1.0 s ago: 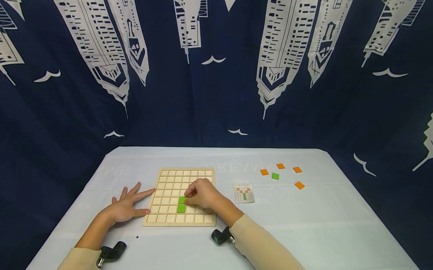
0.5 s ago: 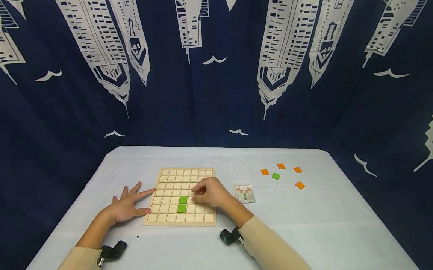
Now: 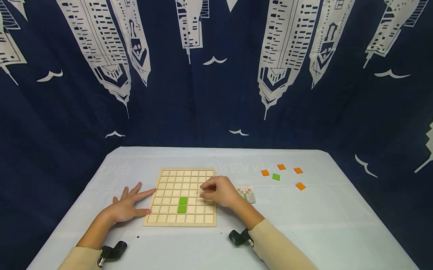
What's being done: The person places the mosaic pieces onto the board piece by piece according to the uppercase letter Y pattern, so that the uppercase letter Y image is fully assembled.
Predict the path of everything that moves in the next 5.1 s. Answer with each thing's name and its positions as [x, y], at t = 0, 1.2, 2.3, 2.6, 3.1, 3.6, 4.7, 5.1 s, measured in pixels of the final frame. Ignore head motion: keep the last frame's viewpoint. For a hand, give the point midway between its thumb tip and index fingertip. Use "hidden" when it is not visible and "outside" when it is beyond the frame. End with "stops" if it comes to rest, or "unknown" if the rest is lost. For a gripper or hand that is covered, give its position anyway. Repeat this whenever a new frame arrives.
right hand: [205, 193] [237, 184] [268, 176] [274, 176] [280, 176] stops

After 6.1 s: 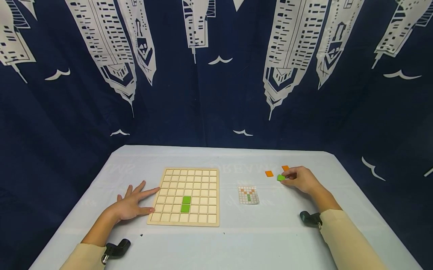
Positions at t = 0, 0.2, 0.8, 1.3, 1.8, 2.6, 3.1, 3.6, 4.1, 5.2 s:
green square tile: [281, 178] [281, 178] [280, 180] [278, 183] [274, 186] [262, 192] [252, 195] [242, 198] [233, 199] [216, 197]
right hand: [286, 180] [286, 180] [285, 182] [283, 183] [279, 187] [268, 194] [257, 198] [246, 201] [238, 202] [221, 200]

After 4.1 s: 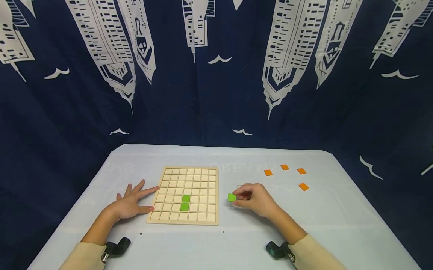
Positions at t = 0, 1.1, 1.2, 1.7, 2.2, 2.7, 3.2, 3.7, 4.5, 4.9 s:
green square tile: [232, 198] [215, 195] [214, 195] [208, 193] [199, 192] [192, 190] [190, 189] stops
right hand: [237, 201] [221, 198] [219, 198] [213, 196] [204, 194] [197, 191] [194, 190] stops

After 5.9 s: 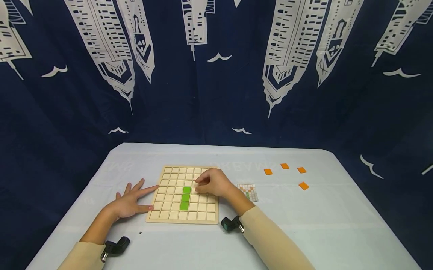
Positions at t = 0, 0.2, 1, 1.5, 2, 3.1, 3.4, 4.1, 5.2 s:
right hand: [200, 187] [205, 185] [227, 181] [244, 181] [261, 181] [296, 181] [302, 184] [308, 186] [310, 188]

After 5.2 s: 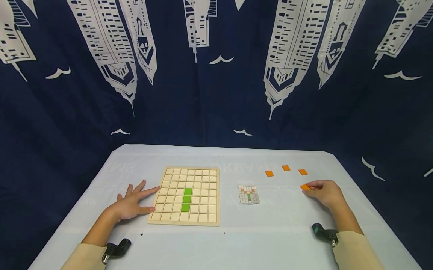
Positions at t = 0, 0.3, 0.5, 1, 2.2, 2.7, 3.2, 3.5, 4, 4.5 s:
orange square tile: [306, 187] [306, 188] [305, 188] [304, 188] [296, 190] [288, 192] [278, 194] [269, 196] [257, 196] [249, 196]
right hand: [311, 190] [311, 190] [311, 190] [311, 191] [301, 192] [292, 195] [281, 196] [273, 198] [262, 199] [254, 199]

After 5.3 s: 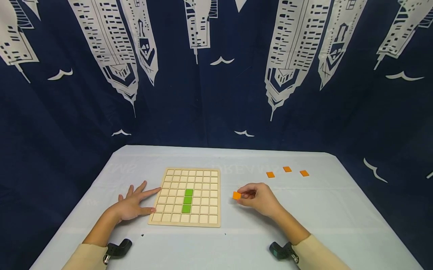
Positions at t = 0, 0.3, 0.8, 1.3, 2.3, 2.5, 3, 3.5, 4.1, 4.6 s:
orange square tile: [237, 196] [231, 194] [220, 192] [208, 189] [190, 181] [186, 180] [179, 178] stops
right hand: [243, 199] [236, 197] [226, 195] [214, 192] [195, 183] [191, 183] [184, 179] stops

